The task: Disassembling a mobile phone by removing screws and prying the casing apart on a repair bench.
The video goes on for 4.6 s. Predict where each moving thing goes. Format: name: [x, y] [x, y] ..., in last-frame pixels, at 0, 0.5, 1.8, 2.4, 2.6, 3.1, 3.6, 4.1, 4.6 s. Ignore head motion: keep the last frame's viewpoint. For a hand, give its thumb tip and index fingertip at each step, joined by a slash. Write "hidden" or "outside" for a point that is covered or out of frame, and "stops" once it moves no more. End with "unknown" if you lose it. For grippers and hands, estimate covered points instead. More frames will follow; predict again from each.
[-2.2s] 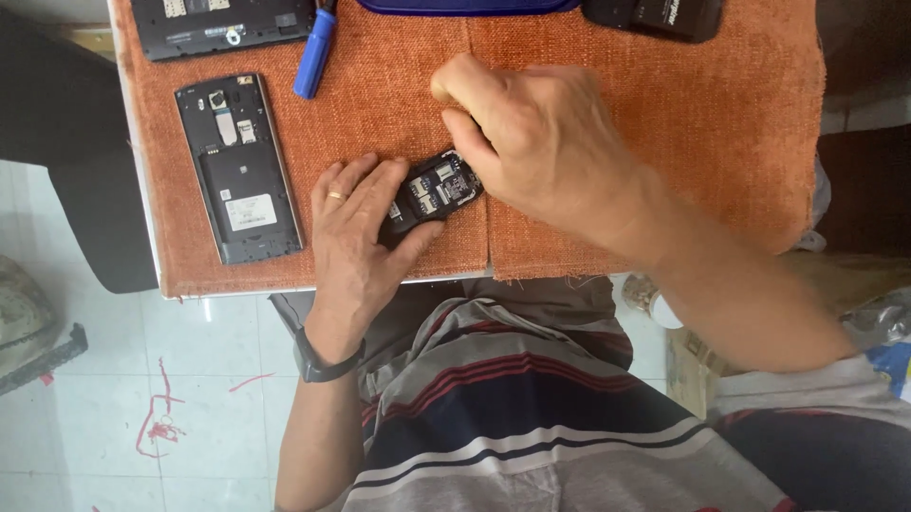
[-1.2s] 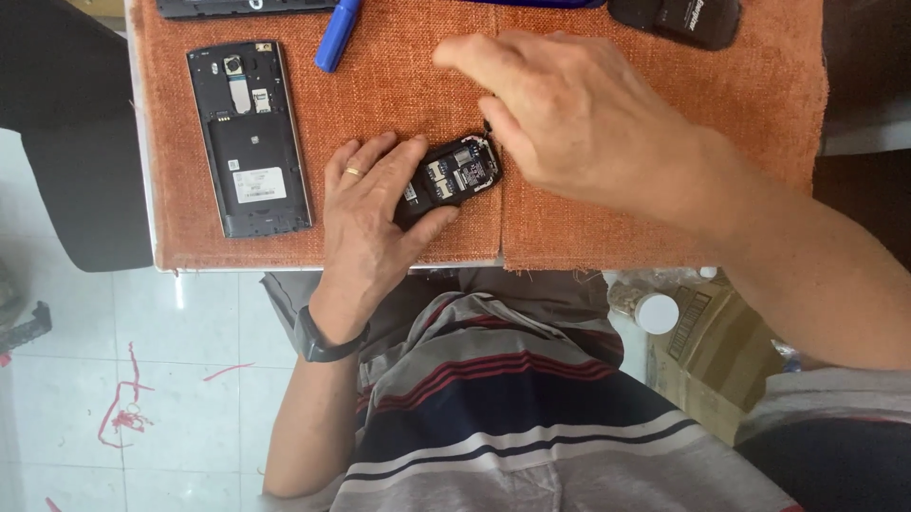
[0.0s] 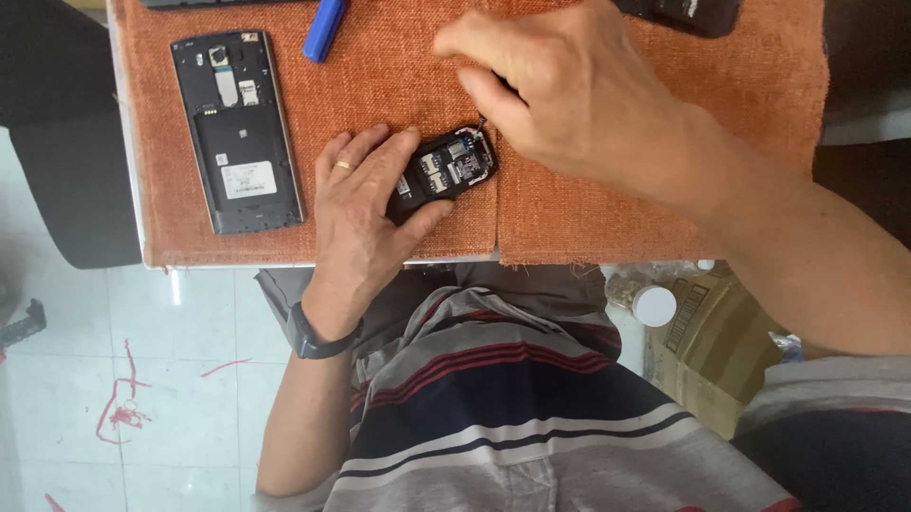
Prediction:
black precision screwdriver: [492, 94] [494, 79] [489, 92] [492, 98] [496, 87] [498, 75] [514, 76] [538, 68] [591, 89]
left hand: [453, 202]/[414, 134] [452, 202]/[415, 133] [451, 200]/[419, 135] [453, 199]/[422, 143] [451, 197]/[422, 138] [451, 196]/[424, 135] [451, 196]/[421, 136] [450, 195]/[424, 134] [499, 159]/[467, 104]
right hand: [469, 47]/[449, 49] [464, 72]/[421, 25] [490, 88]/[412, 44] [461, 100]/[415, 24] [509, 97]/[425, 7] [514, 87]/[432, 2] [500, 67]/[451, 7] [515, 60]/outside [575, 82]/outside

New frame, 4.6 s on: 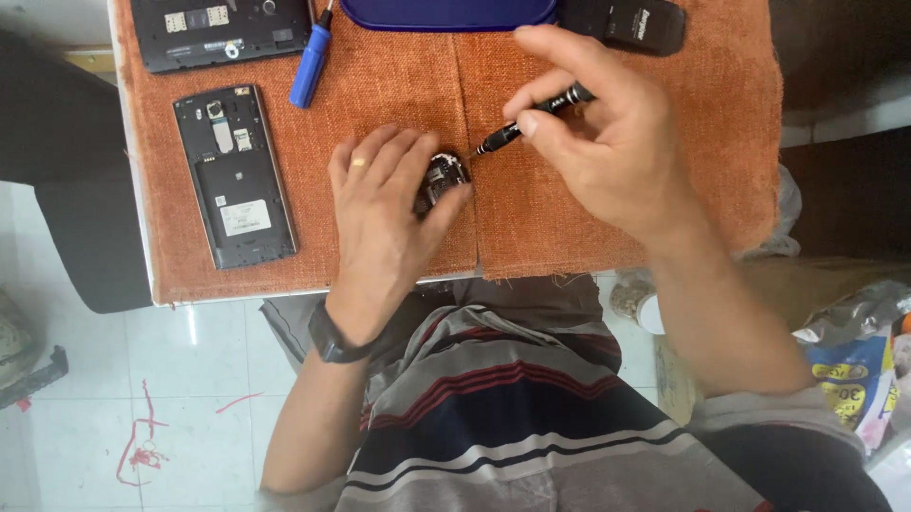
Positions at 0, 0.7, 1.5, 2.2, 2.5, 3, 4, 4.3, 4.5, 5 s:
black precision screwdriver: [538, 117] [626, 115] [596, 152] [533, 174] [532, 172] hidden hidden [459, 142] [505, 107] [529, 112]
left hand: [470, 184]/[435, 137] [471, 74]/[446, 133] [427, 225]/[402, 176] [427, 222]/[395, 168] stops
right hand: [525, 111]/[520, 36] [652, 93]/[688, 29] [614, 128]/[645, 82] [526, 160]/[538, 125] [504, 155]/[514, 131] [461, 155]/[447, 147] [469, 170]/[419, 147] [470, 170]/[411, 163] [448, 207]/[495, 199] [516, 81]/[545, 72]

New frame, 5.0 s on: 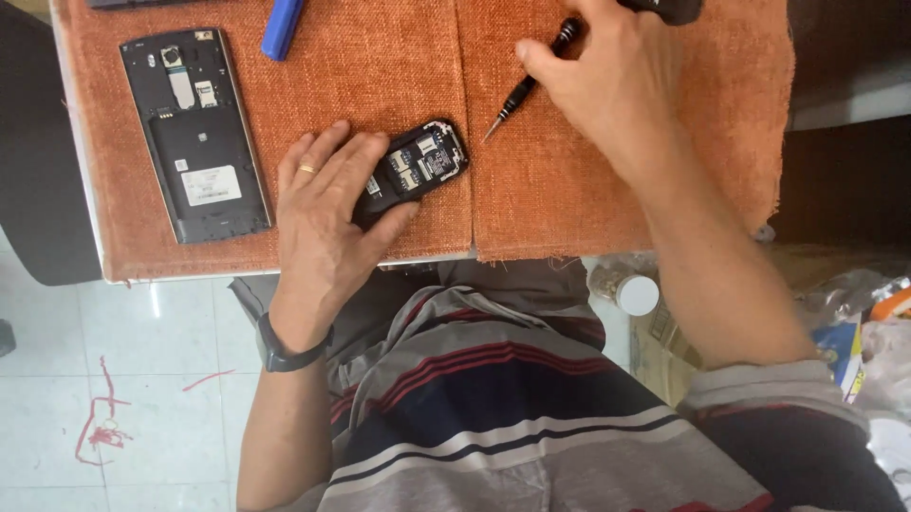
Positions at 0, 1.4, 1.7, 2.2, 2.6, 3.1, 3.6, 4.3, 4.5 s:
black precision screwdriver: [534, 78] [501, 122] [510, 143] hidden hidden hidden hidden [466, 155] [467, 149]
right hand: [522, 42]/[553, 34] [483, 104]/[496, 85] [455, 120]/[513, 145] [454, 130]/[427, 117] [461, 156]/[395, 153] [449, 120]/[415, 86] [436, 156]/[401, 97] [467, 152]/[389, 119] [465, 149]/[396, 119]

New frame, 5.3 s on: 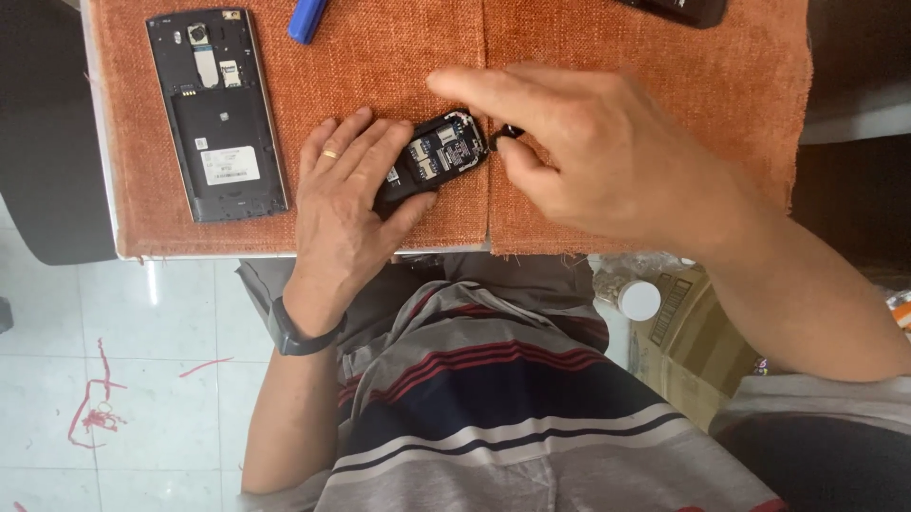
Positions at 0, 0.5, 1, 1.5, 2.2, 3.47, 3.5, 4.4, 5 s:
small black phone with back cover off: [424, 159] [447, 164] [521, 145] [521, 145] [416, 145] [366, 165] [365, 165] [370, 166] [390, 157]
black precision screwdriver: [510, 131] [536, 127] [633, 100] [653, 139] [504, 167] hidden hidden hidden hidden
left hand: [436, 193]/[406, 124] [467, 189]/[434, 114] [497, 118]/[496, 110] outside [404, 213]/[375, 123] [402, 204]/[368, 140] [403, 203]/[368, 139] [384, 199]/[367, 137] [384, 196]/[364, 140]
right hand: [510, 132]/[436, 76] [524, 126]/[466, 66] [608, 95]/[618, 2] [628, 136]/[649, 75] [466, 152]/[468, 118] [370, 184]/[352, 169] [368, 184]/[349, 170] [358, 202]/[325, 228] [371, 208]/[290, 217]

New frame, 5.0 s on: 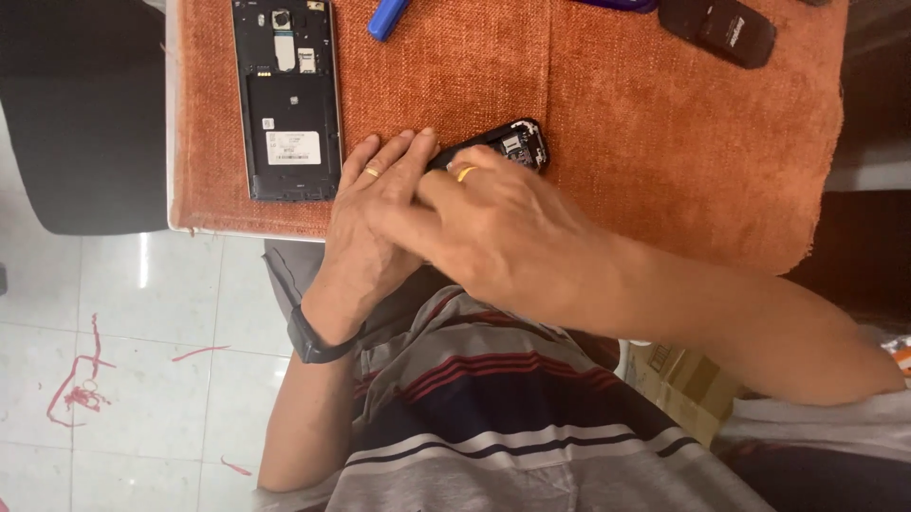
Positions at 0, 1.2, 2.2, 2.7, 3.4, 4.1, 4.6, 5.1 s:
small black phone with back cover off: [485, 151] [522, 150] [508, 183] [508, 177] [506, 181] [502, 186] [502, 186] [524, 178]
black precision screwdriver: hidden hidden [572, 107] [559, 73] [562, 76] [572, 78] [581, 82] [621, 73]
left hand: [437, 192]/[426, 137] [533, 219]/[509, 135] [514, 200]/[488, 137] [513, 194]/[489, 134] [517, 189]/[490, 140] [512, 197]/[493, 128] [514, 198]/[493, 130] [528, 150]/[516, 109]
right hand: [443, 199]/[370, 200] [570, 181]/[546, 159] [572, 103]/[528, 58] [557, 72]/[489, 31] [554, 71]/[505, 1] [536, 82]/outside [550, 81]/outside [598, 67]/outside

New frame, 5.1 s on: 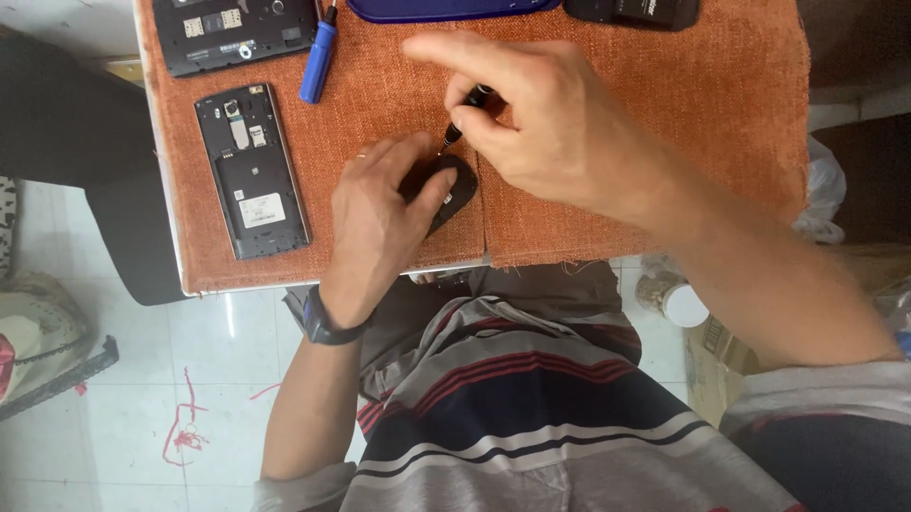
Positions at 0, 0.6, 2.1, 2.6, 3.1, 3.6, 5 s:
small black phone with back cover off: [437, 203] [429, 207] [423, 201] [416, 209] stops
black precision screwdriver: [477, 98] [623, 90] hidden hidden hidden hidden [459, 191]
left hand: [451, 173]/[434, 139] outside/[455, 16] [457, 218]/[424, 167] stops
right hand: [459, 96]/[409, 46] [624, 61]/[647, 2] [457, 157]/[461, 134] [452, 168]/[416, 163] [451, 164]/[440, 168] [460, 168]/[426, 158] [481, 180]/[408, 182]

